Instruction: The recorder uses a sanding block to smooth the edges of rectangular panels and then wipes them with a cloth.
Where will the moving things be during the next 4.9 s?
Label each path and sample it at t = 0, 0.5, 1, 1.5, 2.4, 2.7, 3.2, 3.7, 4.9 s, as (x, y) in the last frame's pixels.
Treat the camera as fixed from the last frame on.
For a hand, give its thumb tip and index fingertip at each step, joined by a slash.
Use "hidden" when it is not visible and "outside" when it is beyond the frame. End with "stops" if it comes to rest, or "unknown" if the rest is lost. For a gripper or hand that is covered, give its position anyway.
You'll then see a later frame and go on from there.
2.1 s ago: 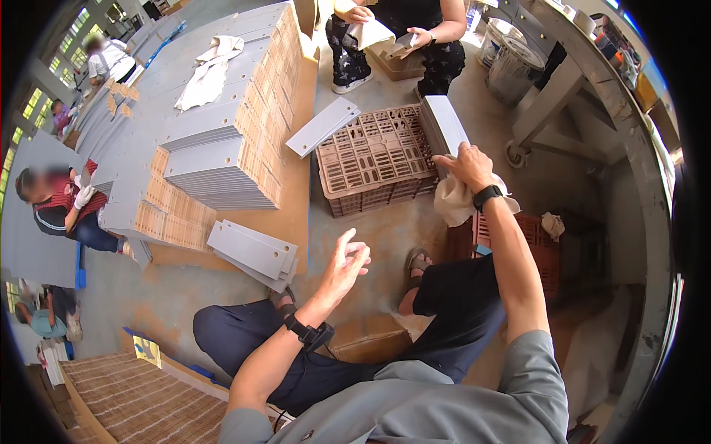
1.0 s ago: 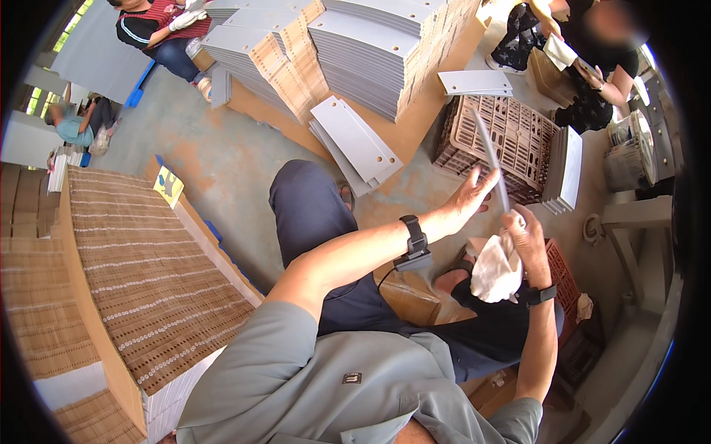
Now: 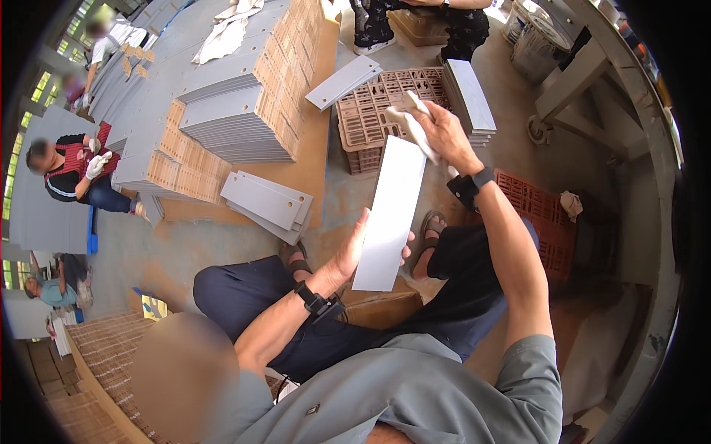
gray rectangular panel with two holes: (391, 213) (365, 207) (327, 166) (303, 167) (348, 195) (343, 195) (313, 186) (317, 193) (413, 241)
white wiping cloth: (417, 128) (439, 99) (344, 213) (404, 197) (432, 113) (376, 146) (381, 266) (533, 164) (559, 243)
left hand: (361, 205)/(406, 215) (331, 201)/(384, 208) (298, 174)/(343, 167) (295, 170)/(307, 158) (335, 189)/(384, 186) (306, 170)/(366, 172) (278, 169)/(328, 156) (278, 176)/(337, 158) (370, 228)/(424, 240)
right hand: (415, 117)/(411, 107) (456, 78)/(459, 64) (350, 261)/(335, 248) (401, 205)/(391, 182) (435, 82)/(440, 65) (377, 133)/(374, 108) (366, 306)/(351, 296) (535, 150)/(542, 129) (538, 222)/(539, 220)

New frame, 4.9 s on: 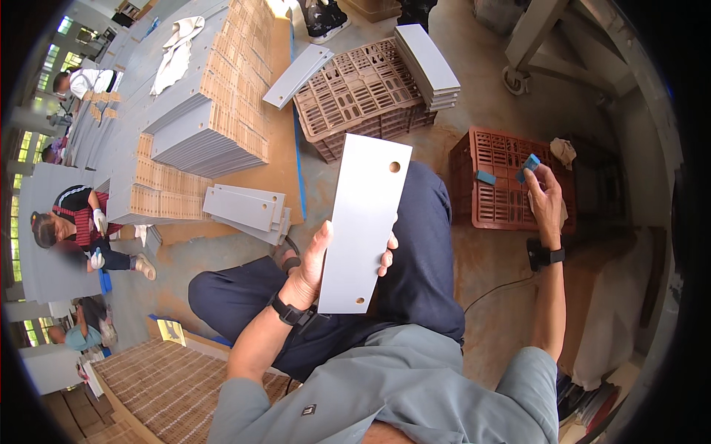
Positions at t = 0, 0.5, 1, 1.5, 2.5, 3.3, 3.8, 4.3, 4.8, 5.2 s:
gray rectangular panel with two holes: (363, 224) (379, 245) (381, 241) (390, 240) (387, 239) (388, 237) (388, 238) (387, 237) (388, 238) (380, 229)
blue sanding block: (529, 168) (463, 122) (454, 122) (444, 137) (452, 138) (446, 146) (453, 147) (463, 126) (438, 128) (434, 107)
left hand: (316, 219)/(389, 219) (340, 234)/(401, 250) (346, 228)/(402, 257) (354, 232)/(407, 259) (353, 225)/(405, 257) (352, 222)/(405, 255) (351, 220)/(405, 254) (351, 220)/(405, 254) (352, 221)/(406, 253) (339, 212)/(397, 242)
right hand: (525, 175)/(526, 173) (485, 122)/(459, 126) (461, 127)/(444, 112) (436, 167)/(436, 130) (442, 170)/(438, 128) (433, 176)/(434, 134) (439, 177)/(441, 134) (463, 155)/(452, 105) (444, 148)/(429, 113) (443, 123)/(433, 96)

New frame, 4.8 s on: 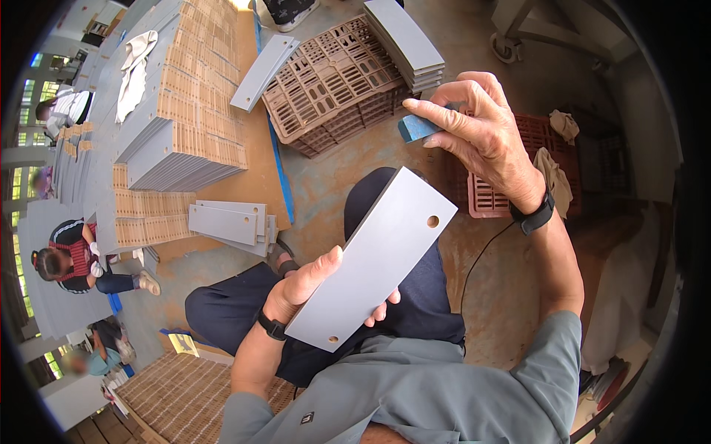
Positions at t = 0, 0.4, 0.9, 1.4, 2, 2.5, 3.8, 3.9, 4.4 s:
gray rectangular panel with two holes: (372, 259) (362, 252) (239, 202) (226, 214) (228, 207) (229, 203) (229, 202) (230, 202) (214, 217)
blue sanding block: (420, 125) (414, 100) (386, 20) (209, 98) (257, 105) (260, 128) (281, 104) (291, 94) (288, 82)
left hand: (329, 248)/(395, 270) (312, 240)/(383, 260) (272, 233)/(194, 196) (253, 241)/(187, 210) (260, 238)/(194, 208) (260, 234)/(195, 205) (256, 227)/(191, 202) (256, 225)/(192, 202) (219, 195)/(204, 205)
right hand: (430, 147)/(407, 109) (426, 118)/(411, 87) (394, 40)/outside (216, 112)/(206, 73) (260, 127)/(259, 87) (268, 147)/(261, 110) (290, 124)/(271, 102) (299, 106)/(285, 80) (296, 95)/(296, 69)

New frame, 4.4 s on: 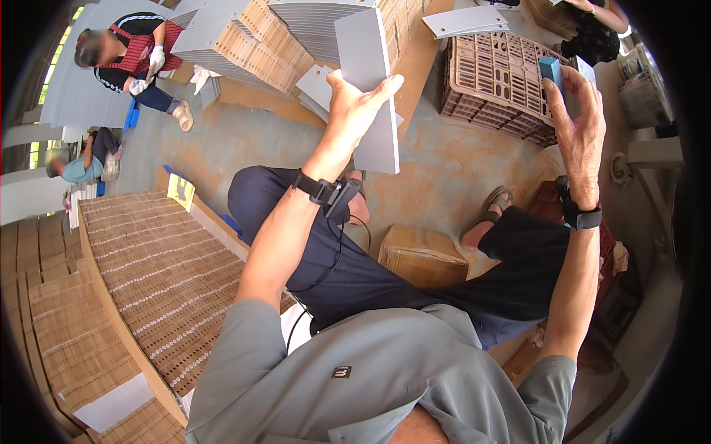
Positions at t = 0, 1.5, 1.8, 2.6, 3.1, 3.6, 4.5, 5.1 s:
gray rectangular panel with two holes: (370, 92) (372, 87) (371, 88) (364, 77) (381, 77) (363, 94) (377, 104) (324, 96)
blue sanding block: (550, 72) (470, 137) (474, 134) (458, 138) (568, 118) (580, 266) (572, 270) hidden
left hand: (404, 79)/(361, 74) (356, 56)/(349, 47) (355, 55)/(348, 47) (356, 57)/(339, 48) (361, 66)/(344, 54) (359, 69)/(347, 56) (371, 85)/(363, 74) (295, 85)/(309, 85)
right hand: (550, 86)/(560, 72) (468, 154)/(481, 130) (471, 153)/(484, 129) (463, 156)/(461, 121) (568, 135)/(578, 117) (576, 267)/(580, 272) (569, 273)/(573, 277) (538, 131)/(531, 116)

